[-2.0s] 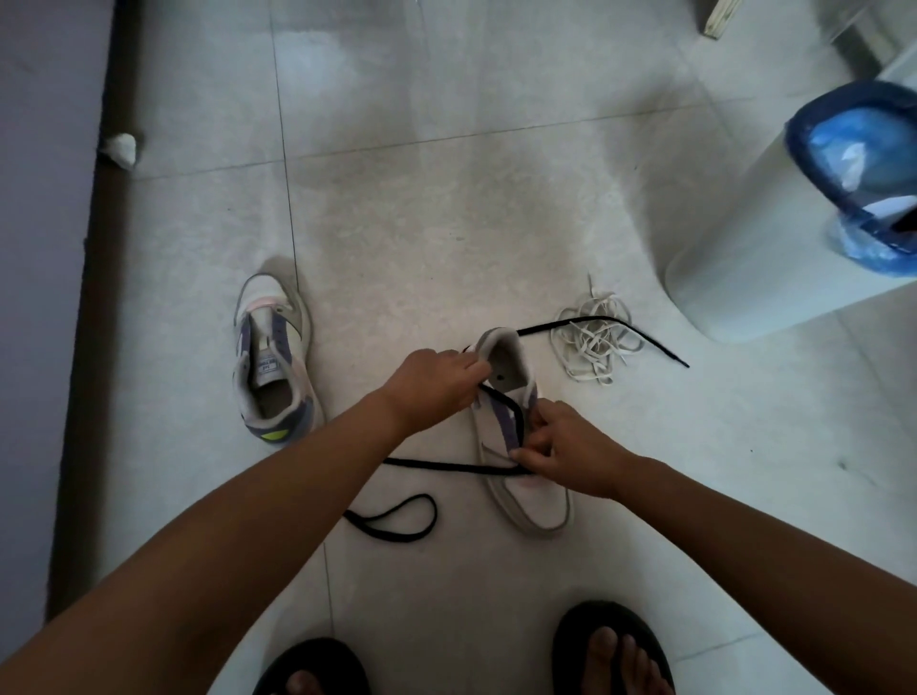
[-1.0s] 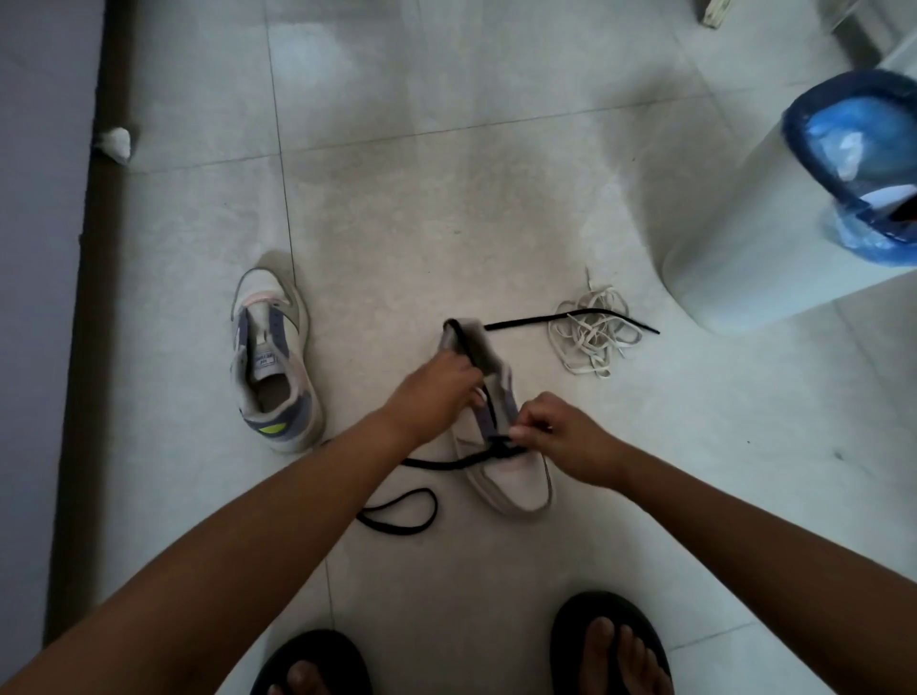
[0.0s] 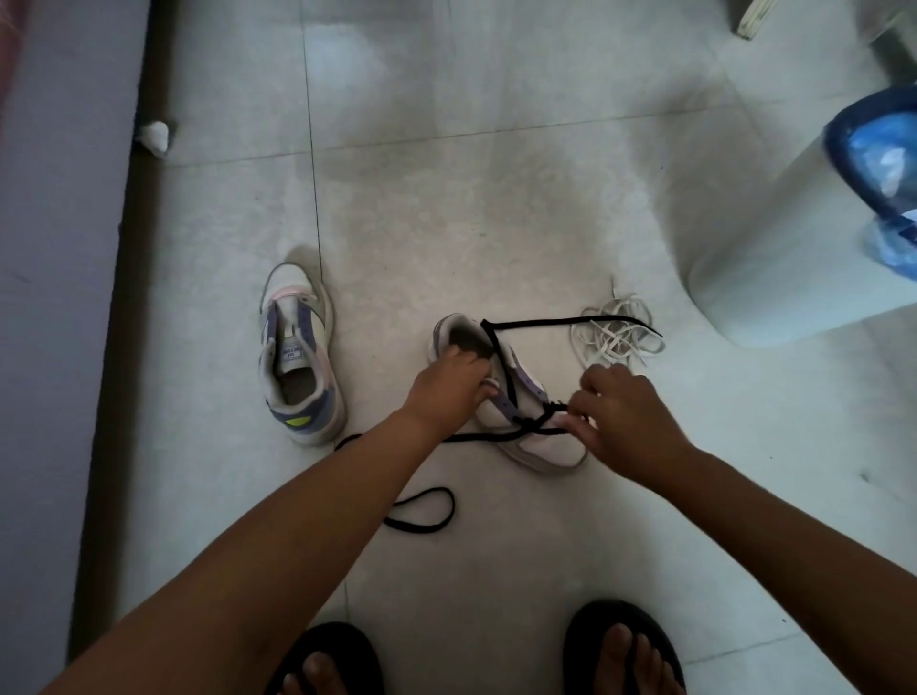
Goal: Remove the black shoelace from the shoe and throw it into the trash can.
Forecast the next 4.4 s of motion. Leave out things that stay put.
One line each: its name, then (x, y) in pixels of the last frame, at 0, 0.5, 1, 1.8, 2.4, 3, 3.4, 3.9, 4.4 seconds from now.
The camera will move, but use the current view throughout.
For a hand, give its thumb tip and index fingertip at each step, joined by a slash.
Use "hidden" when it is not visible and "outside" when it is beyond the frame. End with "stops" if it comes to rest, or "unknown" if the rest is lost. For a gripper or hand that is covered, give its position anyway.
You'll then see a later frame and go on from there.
white and purple sneaker (right foot): (507, 396) (498, 393) (494, 394) (496, 392) (502, 395) (471, 372) (472, 377) (475, 377) (479, 378)
black shoelace: (537, 418) (534, 424) (508, 413) (512, 431) (531, 430) (519, 404) (505, 404) (519, 405) (554, 321)
left hand: (492, 378)/(478, 376) (492, 373)/(481, 367) (490, 371)/(480, 366) (492, 370)/(483, 366) (491, 369)/(480, 364) (457, 351)/(450, 347) (462, 357)/(450, 357) stops
right hand: (566, 443)/(585, 429) (570, 478)/(561, 467) (510, 416)/(496, 387) (518, 414)/(499, 394) (625, 531)/(647, 515) (615, 305)/(627, 296) (483, 407)/(525, 386) (530, 407)/(532, 408) (570, 231)/(555, 210)

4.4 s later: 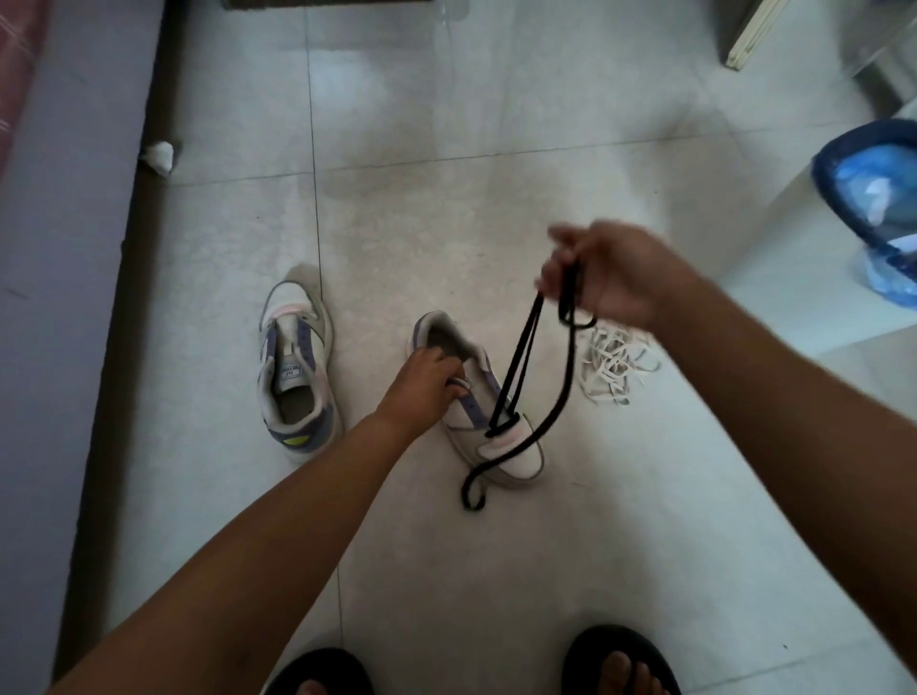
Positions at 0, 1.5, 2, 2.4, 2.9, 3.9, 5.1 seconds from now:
white and purple sneaker (right foot): (477, 398) (479, 402) (483, 414) (485, 427) (474, 391) (365, 213) (288, 166)
black shoelace: (552, 344) (509, 321) (508, 329) (507, 330) (508, 337) (476, 383) (508, 429)
left hand: (458, 384)/(453, 381) (470, 403)/(487, 351) (473, 405)/(495, 367) (487, 440)/(496, 390) (471, 397)/(475, 353) (366, 264)/(369, 219) (295, 185)/(272, 135)
right hand: (567, 256)/(553, 236) (485, 440)/(500, 438) (497, 432)/(498, 446) (491, 453)/(498, 464) (527, 462)/(543, 482) (554, 419)/(551, 390) (687, 425)/(694, 444)

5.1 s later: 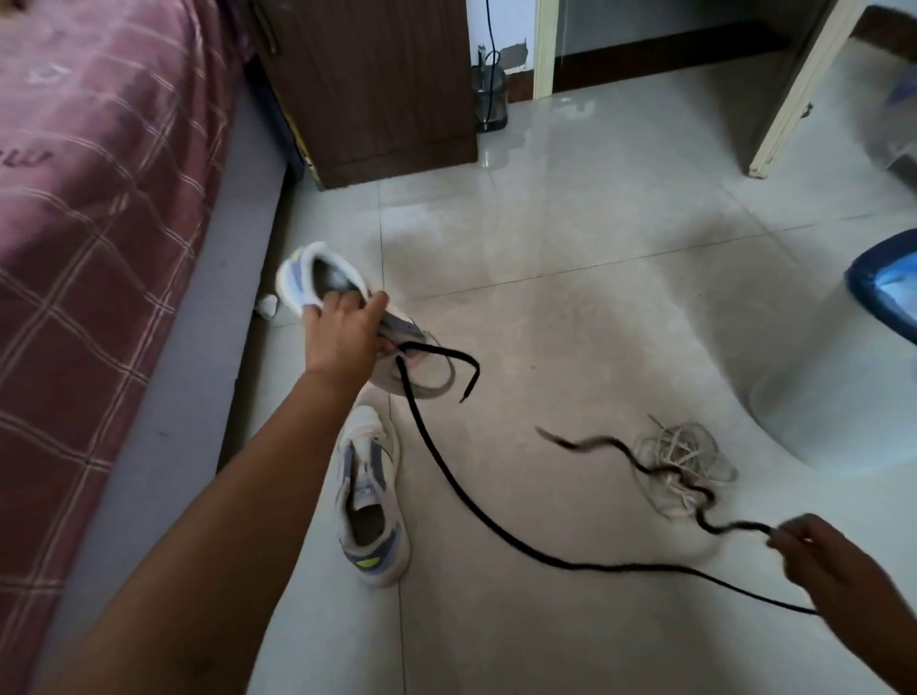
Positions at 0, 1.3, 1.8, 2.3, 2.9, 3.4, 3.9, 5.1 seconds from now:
white and purple sneaker (right foot): (368, 322) (383, 321) (418, 376) (534, 522) (512, 498) stops
black shoelace: (573, 552) hidden (682, 608) (666, 610) (730, 545) (880, 493) outside outside
white shoelace: (679, 467) (679, 467) (679, 467) (679, 467) (679, 467) (679, 467) (679, 467) (611, 507)
white shoelace: (685, 470) (685, 470) (685, 470) (685, 470) (685, 470) (685, 470) (685, 470) (616, 511)
left hand: (372, 334)/(356, 298) (412, 322)/(379, 289) (435, 400)/(420, 351) (531, 532)/(542, 477) (720, 555)/(739, 574) (844, 476)/(849, 463) (578, 442)/(573, 400) (418, 538)/(398, 521)

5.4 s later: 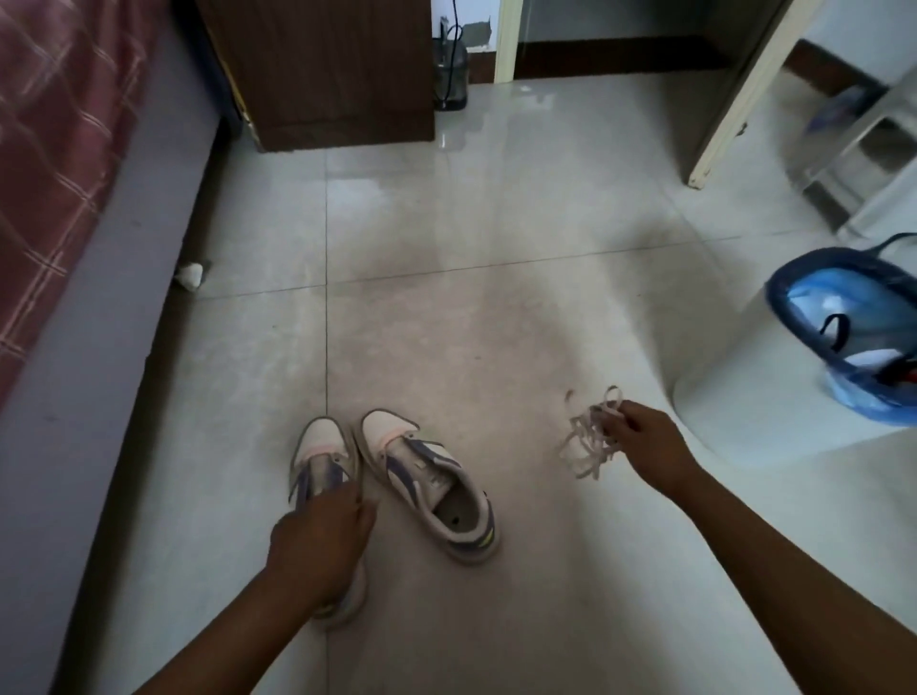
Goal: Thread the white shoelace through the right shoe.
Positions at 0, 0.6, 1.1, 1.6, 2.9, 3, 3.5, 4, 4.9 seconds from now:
white shoelace: (593, 431) (712, 171) outside outside outside outside outside outside (402, 18)
white shoelace: (596, 436) (600, 284) (573, 291) (524, 377) stops
white and purple sneaker (left foot): (325, 513) (292, 511) (225, 506) stops
left hand: (380, 478)/(365, 490) (687, 129)/(678, 119) outside outside outside outside outside outside/(64, 4) (360, 64)/(356, 115)
right hand: (605, 405)/(605, 424) (670, 162)/(687, 138) outside/(775, 1) outside outside outside outside outside (473, 73)/(484, 110)

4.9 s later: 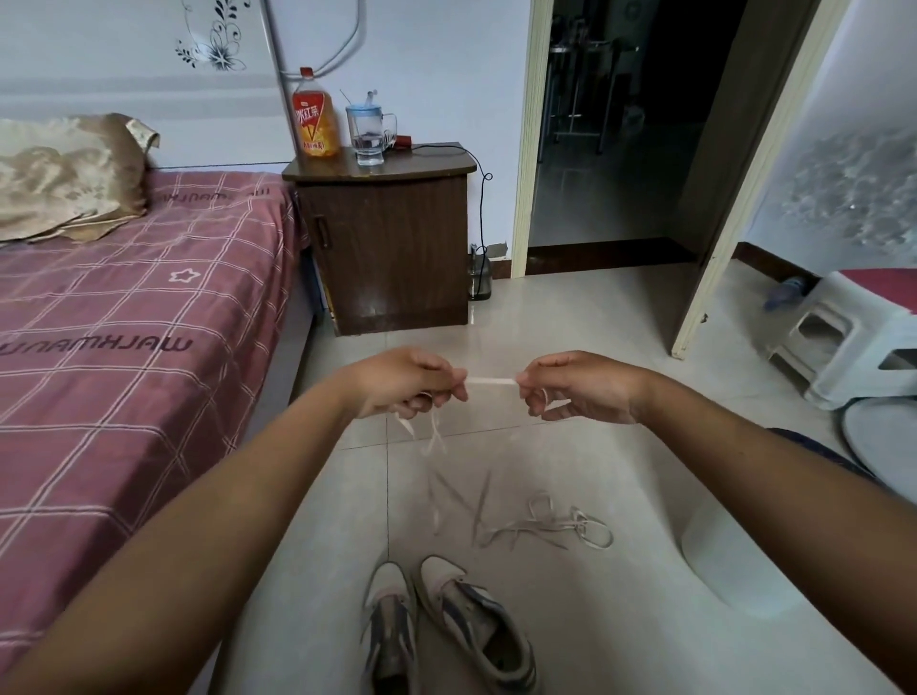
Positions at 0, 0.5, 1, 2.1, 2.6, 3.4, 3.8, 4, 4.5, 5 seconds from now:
white and purple sneaker (right foot): (477, 625) (477, 625) (477, 625) (477, 625) (477, 625) (477, 625) (477, 625) (477, 625) (477, 625) outside
white shoelace: (490, 381) (455, 398) (457, 607) (525, 431) (495, 596) (481, 567) (478, 561) (479, 560) (479, 569) (478, 573)
left hand: (464, 379)/(462, 401) (327, 390)/(325, 406) (433, 623)/(435, 640) (455, 415)/(439, 401) (495, 641)/(498, 647) outside outside (480, 687)/outside outside outside
right hand: (515, 383)/(521, 399) (584, 410)/(586, 422) (508, 600)/(507, 610) (627, 435)/(624, 441) (495, 615)/(493, 622) (499, 484)/(495, 490) (524, 599)/(523, 622) (536, 640)/(535, 645) (542, 692)/(541, 692) outside/(544, 688)

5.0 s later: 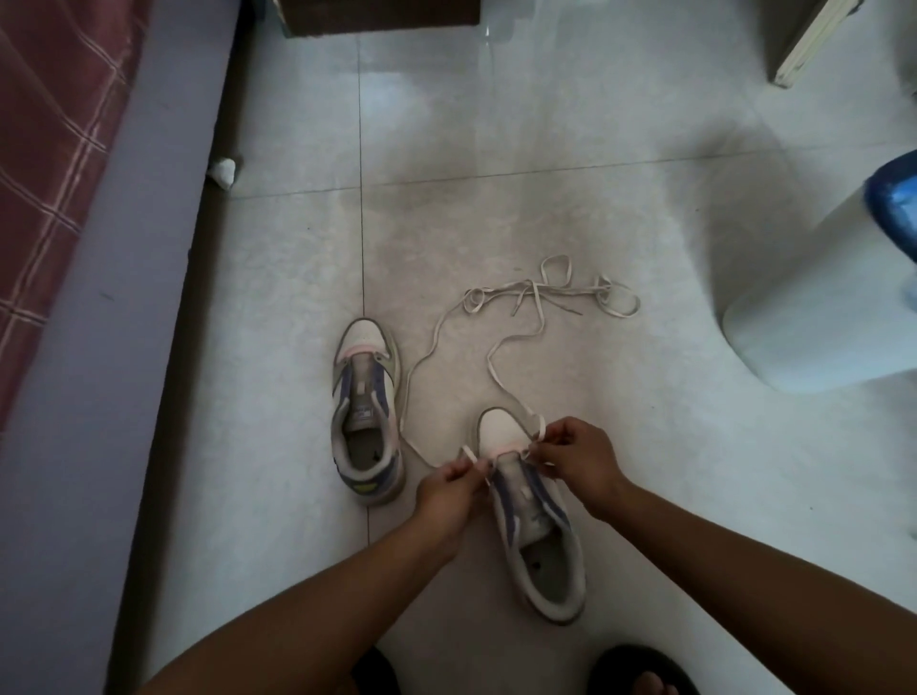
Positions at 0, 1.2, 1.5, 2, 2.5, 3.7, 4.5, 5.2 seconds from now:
white and purple sneaker (right foot): (530, 513) (533, 509) (534, 512) (535, 510) (531, 510) (527, 504) (491, 444) (501, 446)
left hand: (487, 463)/(492, 463) (496, 447)/(489, 449) (495, 452)/(491, 459) (502, 472)/(504, 460) (492, 473)/(496, 465) (510, 482)/(495, 462) (478, 464)/(448, 417) (495, 422)/(505, 424)
right hand: (530, 458)/(537, 447) (542, 449)/(536, 443) (544, 451)/(534, 445) (536, 458)/(534, 439) (547, 501)/(545, 488) (525, 460)/(530, 473) (520, 447)/(516, 446) (497, 417)/(495, 409)

